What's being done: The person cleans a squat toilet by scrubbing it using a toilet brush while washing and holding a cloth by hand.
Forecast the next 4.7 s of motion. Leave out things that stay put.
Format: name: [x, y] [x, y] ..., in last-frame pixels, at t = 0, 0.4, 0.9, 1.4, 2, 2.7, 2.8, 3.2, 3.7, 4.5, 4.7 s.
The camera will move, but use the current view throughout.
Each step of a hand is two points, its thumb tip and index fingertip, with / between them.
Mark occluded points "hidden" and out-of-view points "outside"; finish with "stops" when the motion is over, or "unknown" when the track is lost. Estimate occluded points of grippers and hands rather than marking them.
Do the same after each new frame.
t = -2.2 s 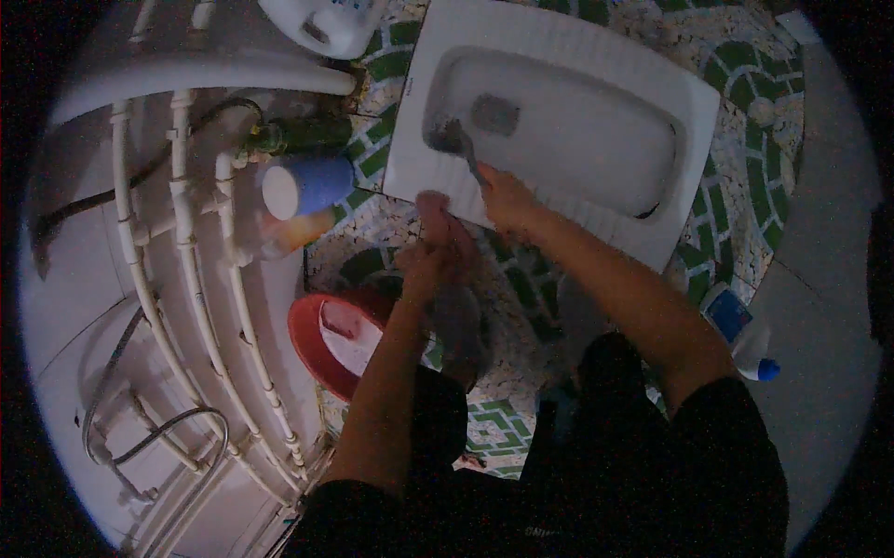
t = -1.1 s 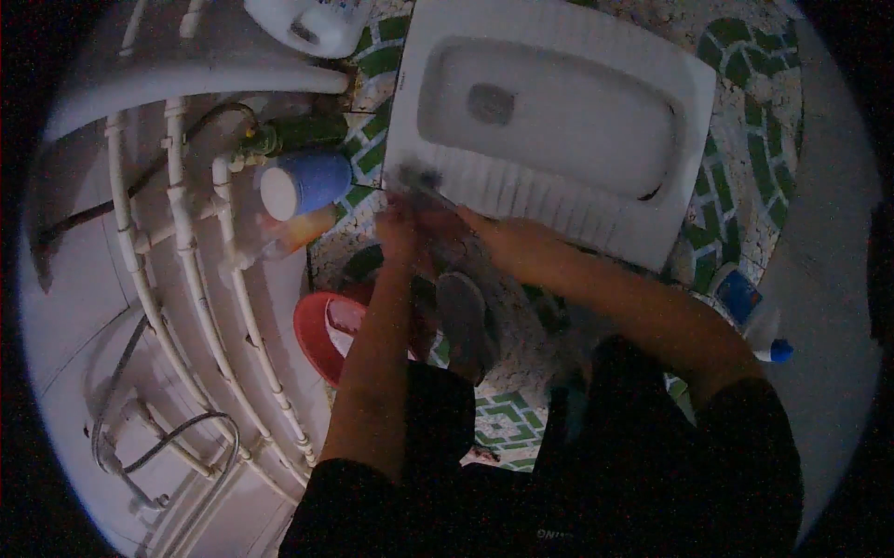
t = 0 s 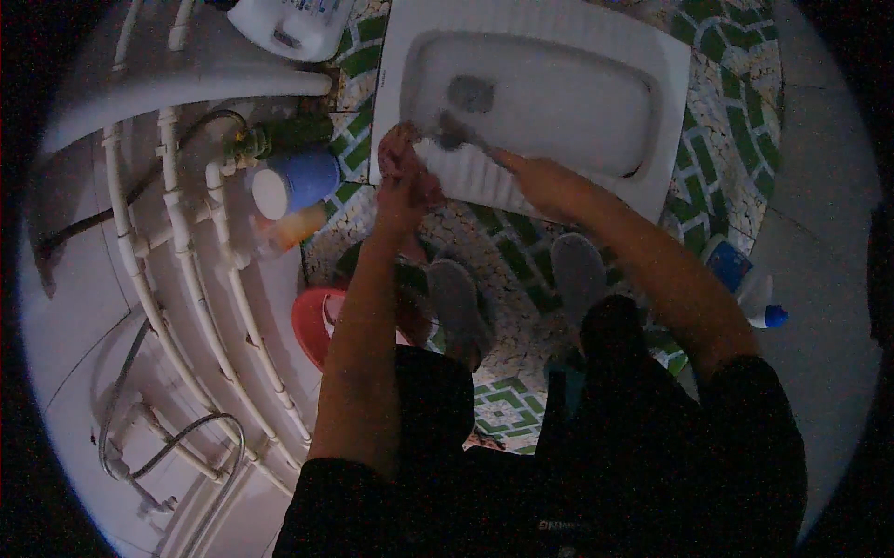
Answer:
gray toilet brush: [475, 141] [496, 165] [490, 215] [502, 150] [510, 202] [566, 175] [549, 193] [579, 232] [613, 193] hidden hidden
left hand: [432, 195]/[422, 168] [431, 206]/[420, 181] [419, 220]/[410, 183] [444, 210]/[422, 163] [435, 220]/[419, 178] [432, 215]/[417, 177] [428, 214]/[413, 178] unknown
right hand: [533, 186]/[508, 157] [563, 234]/[530, 193] [565, 271]/[524, 225] [560, 222]/[538, 182] [567, 267]/[557, 229] [604, 259]/[598, 229] [598, 263]/[594, 232] [609, 271]/[615, 242] [623, 266]/[636, 238] unknown

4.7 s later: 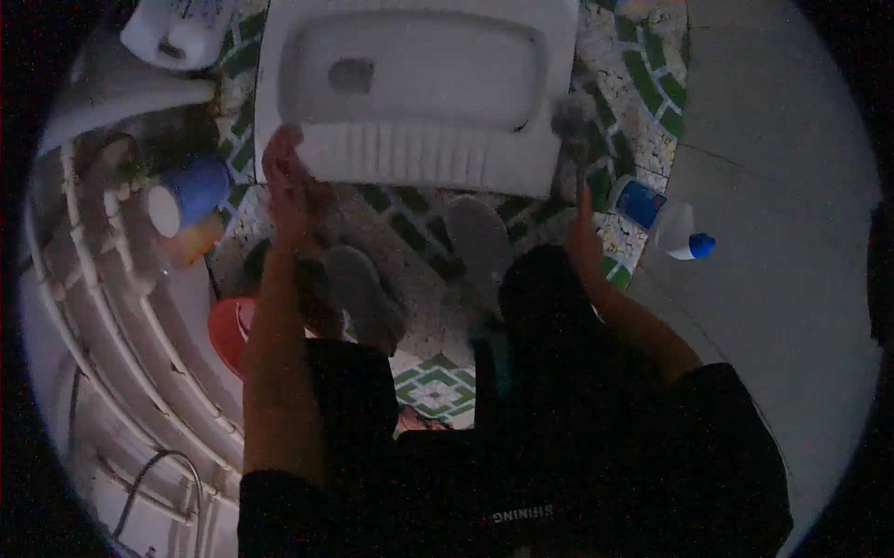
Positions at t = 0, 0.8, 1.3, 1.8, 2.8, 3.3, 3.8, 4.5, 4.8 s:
gray toilet brush: hidden hidden hidden hidden [580, 182] [596, 115] [602, 34] [594, 9] [443, 84]

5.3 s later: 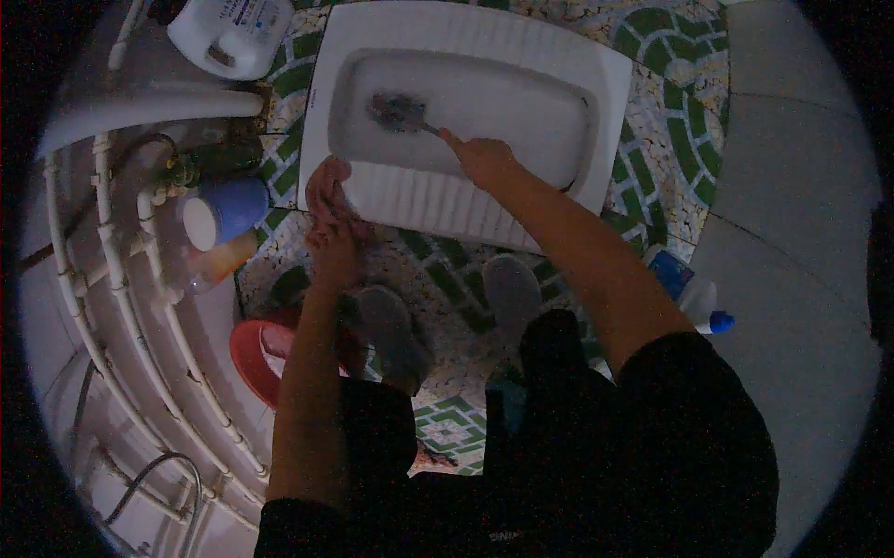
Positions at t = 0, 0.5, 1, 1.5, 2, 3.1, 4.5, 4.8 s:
gray toilet brush: [419, 124] [425, 126] [507, 106] [587, 151] [572, 142] [401, 136] [600, 138] [588, 191]
left hand: [358, 238]/[336, 206] [359, 248]/[342, 220] [342, 229]/[335, 208] [340, 211]/[323, 184] [341, 219]/[332, 187] [350, 198]/[332, 177] [342, 178]/[342, 162] [335, 183]/[336, 165]
right hand: [471, 158]/[447, 130] [458, 154]/[444, 131] [538, 159]/[534, 140] [598, 211]/[596, 197] [603, 206]/[602, 198] [436, 156]/[427, 155] [689, 184]/[648, 153] [671, 231]/[642, 199]

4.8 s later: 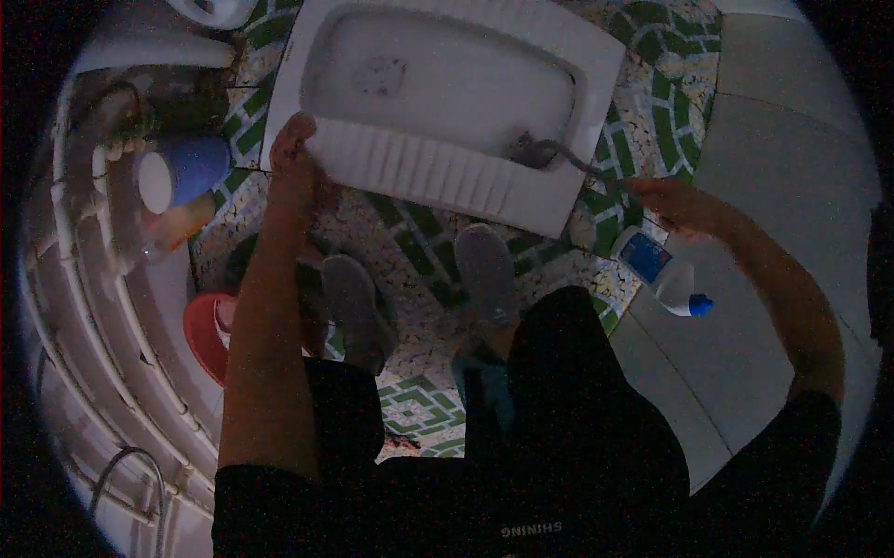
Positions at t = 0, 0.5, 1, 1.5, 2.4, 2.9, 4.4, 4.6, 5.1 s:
gray toilet brush: [577, 163] [609, 132] [609, 136] [598, 75] [423, 81] [533, 94] [422, 86] [419, 90] [553, 169]
pink cloth: [298, 148] [295, 147] [297, 143] [300, 143] [319, 145] [297, 147] [294, 149] [307, 144] [290, 148]
left hand: [304, 140]/[307, 121] [307, 130]/[310, 114] [304, 140]/[306, 128] [311, 134]/[313, 125] [298, 148]/[300, 138] [305, 153]/[308, 150] [298, 143]/[300, 150] [313, 139]/[313, 149] [304, 148]/[301, 158]
right hand: [660, 212]/[632, 178] [694, 204]/[663, 167] [691, 208]/[659, 165] [686, 106]/[650, 73] [450, 110]/[427, 87] [565, 154]/[569, 154] [451, 106]/[467, 112] [445, 122]/[455, 127] [563, 202]/[560, 210]

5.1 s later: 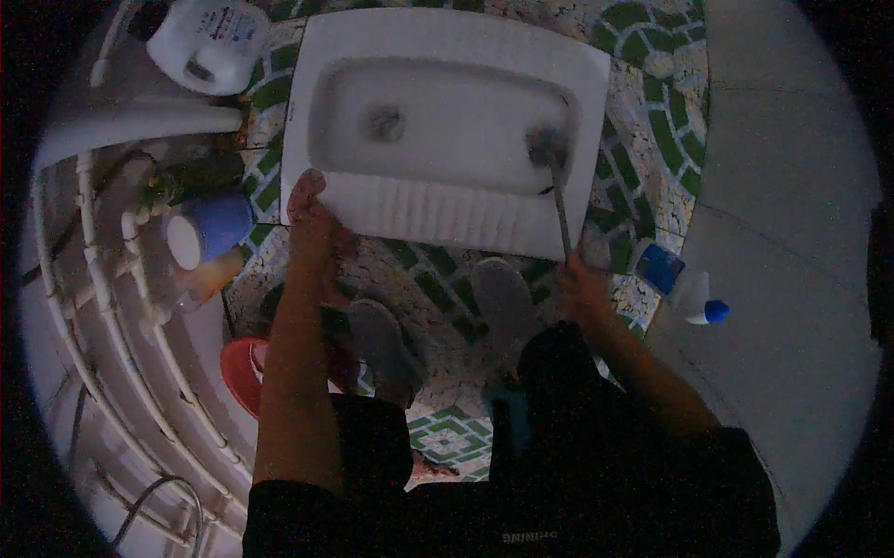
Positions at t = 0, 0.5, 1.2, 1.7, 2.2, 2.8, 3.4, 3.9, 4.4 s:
gray toilet brush: [559, 195] [554, 157] [551, 152] [547, 170] [555, 151] [539, 135] [473, 115] [480, 193] [551, 188]
left hand: [324, 202]/[323, 210] [317, 209]/[313, 218] [313, 196]/[324, 197] [308, 198]/[319, 188] [308, 198]/[331, 196] [308, 197]/[319, 199] [307, 206]/[316, 209] unknown
right hand: [573, 227]/[571, 235] [561, 210]/[550, 226] [568, 201]/[554, 220] [556, 224]/[546, 241] [570, 211]/[568, 227] [571, 184]/[576, 191] [513, 165]/[501, 147] [531, 236]/[519, 220] [597, 218]/[585, 211]

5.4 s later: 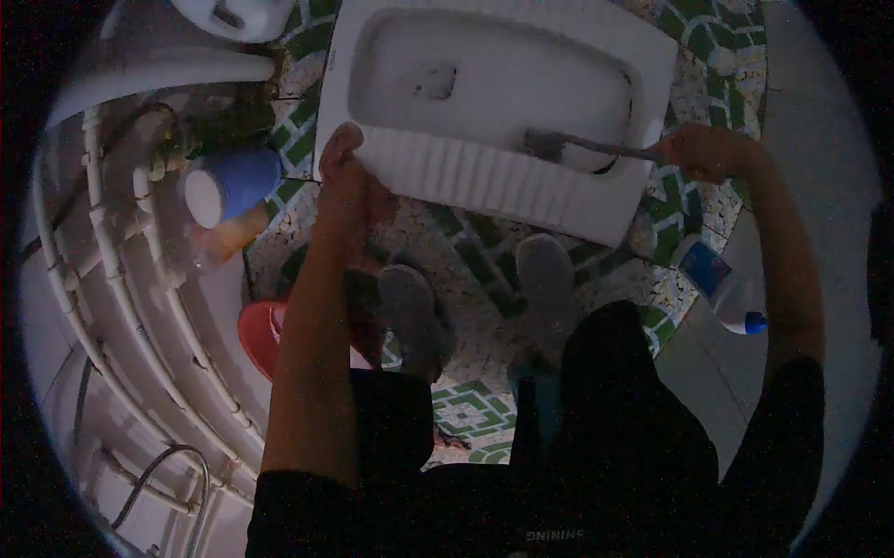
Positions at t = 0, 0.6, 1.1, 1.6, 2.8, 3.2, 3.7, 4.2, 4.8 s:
gray toilet brush: [592, 145] [450, 98] [447, 58] [477, 73] [471, 92] [406, 77] [422, 64] [428, 99] [535, 127]
left hand: [358, 160]/[361, 173] [358, 168]/[350, 179] [360, 159]/[374, 178] [362, 169]/[355, 165] [360, 175]/[354, 157] [359, 158]/[359, 144] [357, 170]/[356, 158] [361, 167]/[360, 158] [364, 169]/[368, 162]
right hand: [654, 150]/[643, 143] [492, 120]/[495, 116] [483, 88]/[482, 79] [521, 107]/[516, 105] [499, 117]/[490, 106] [426, 96]/[415, 97] [481, 114]/[460, 90] [492, 110]/[471, 108] [597, 131]/[575, 122]

